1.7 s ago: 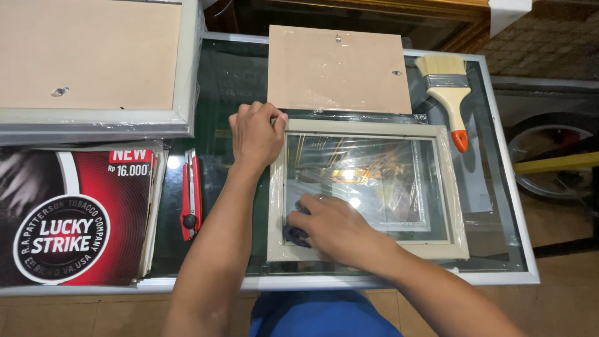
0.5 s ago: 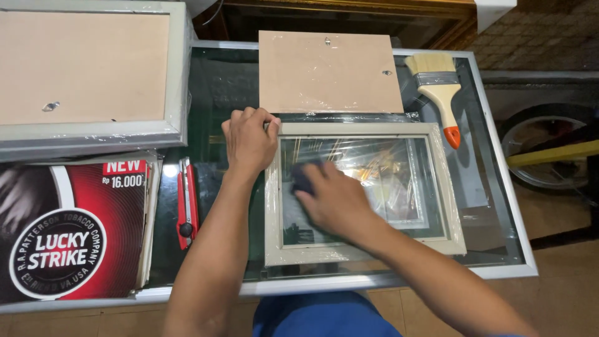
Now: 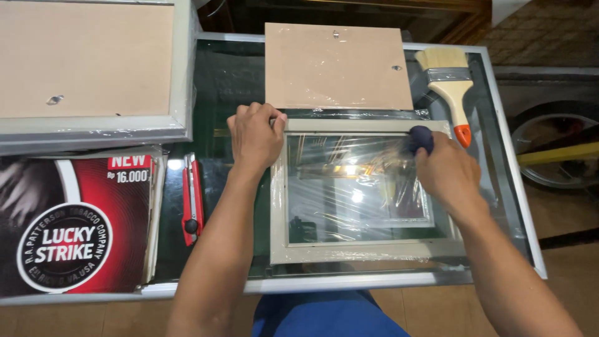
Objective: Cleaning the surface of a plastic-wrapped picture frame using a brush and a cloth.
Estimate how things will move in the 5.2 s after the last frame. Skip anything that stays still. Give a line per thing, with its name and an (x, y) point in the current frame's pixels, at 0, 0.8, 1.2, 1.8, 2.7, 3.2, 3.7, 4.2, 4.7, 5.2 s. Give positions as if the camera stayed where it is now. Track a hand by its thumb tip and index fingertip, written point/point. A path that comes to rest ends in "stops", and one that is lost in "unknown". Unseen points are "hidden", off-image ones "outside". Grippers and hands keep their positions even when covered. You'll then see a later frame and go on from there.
dark blue cloth: (421, 140) (309, 216) (337, 151) (446, 221) (398, 169) (412, 166) (293, 164) (322, 149) (427, 143) (296, 132)
right hand: (416, 155)/(427, 144) (320, 229)/(305, 211) (343, 159)/(336, 145) (458, 232)/(441, 216) (394, 183)/(401, 165) (412, 184)/(417, 162) (309, 180)/(305, 155) (332, 159)/(331, 149) (430, 157)/(430, 138) (296, 147)/(291, 137)

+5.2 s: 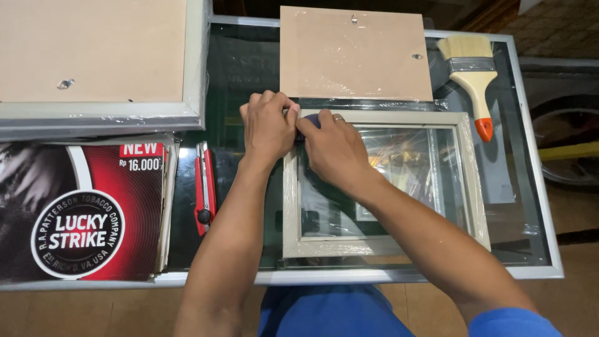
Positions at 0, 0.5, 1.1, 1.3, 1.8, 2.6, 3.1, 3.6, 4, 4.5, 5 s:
dark blue cloth: (310, 123) (315, 173) (451, 136) (452, 189) (334, 215) (313, 174) (442, 153) (387, 153) (341, 144) (319, 226) (336, 144)
right hand: (309, 139)/(304, 128) (329, 184)/(317, 168) (458, 143)/(449, 135) (462, 194)/(446, 180) (352, 221)/(332, 221) (326, 189)/(321, 163) (439, 167)/(448, 151) (402, 168)/(386, 142) (419, 180)/(412, 161) (336, 238)/(318, 226) (353, 153)/(340, 136)

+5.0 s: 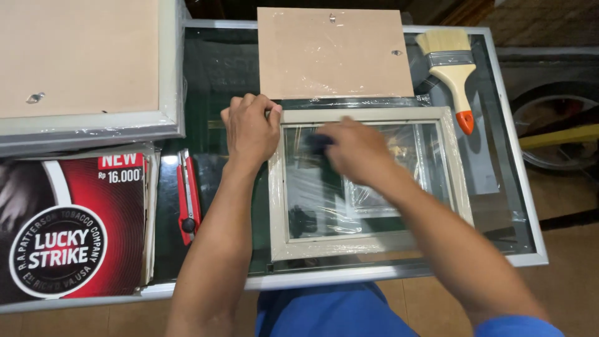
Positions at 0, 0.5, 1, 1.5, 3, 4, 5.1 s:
dark blue cloth: (319, 144) (441, 189) (295, 214) (407, 172) (335, 141) (286, 145) (431, 137)
right hand: (337, 152)/(323, 137) (456, 194)/(438, 180) (317, 220)/(296, 217) (409, 190)/(399, 168) (336, 149)/(339, 142) (300, 161)/(290, 144) (434, 147)/(427, 131)

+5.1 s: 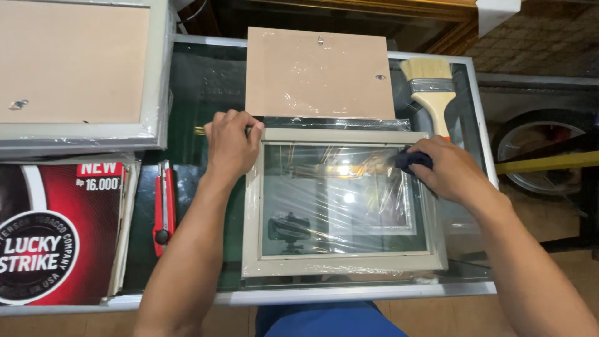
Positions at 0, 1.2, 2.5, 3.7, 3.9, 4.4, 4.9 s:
dark blue cloth: (412, 160) (365, 203) (283, 159) (406, 181) (334, 162) (397, 150) (411, 242)
right hand: (414, 171)/(408, 154) (370, 222)/(368, 200) (290, 172)/(295, 156) (392, 190)/(404, 175) (327, 172)/(335, 163) (389, 157)/(400, 147) (419, 251)/(405, 238)

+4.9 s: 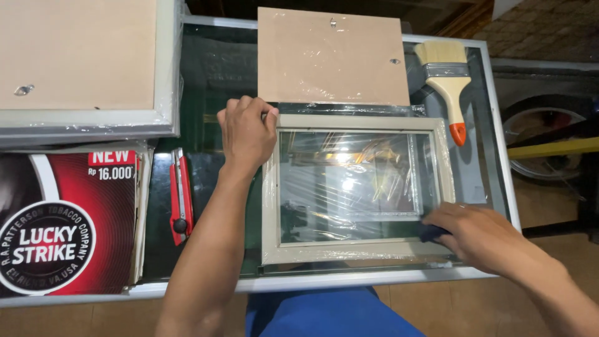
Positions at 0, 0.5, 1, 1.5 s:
dark blue cloth: (431, 230) (322, 218) (338, 196) (433, 194)
right hand: (440, 239)/(425, 226) (341, 231)/(322, 222) (353, 210)/(336, 198) (434, 204)/(424, 192)

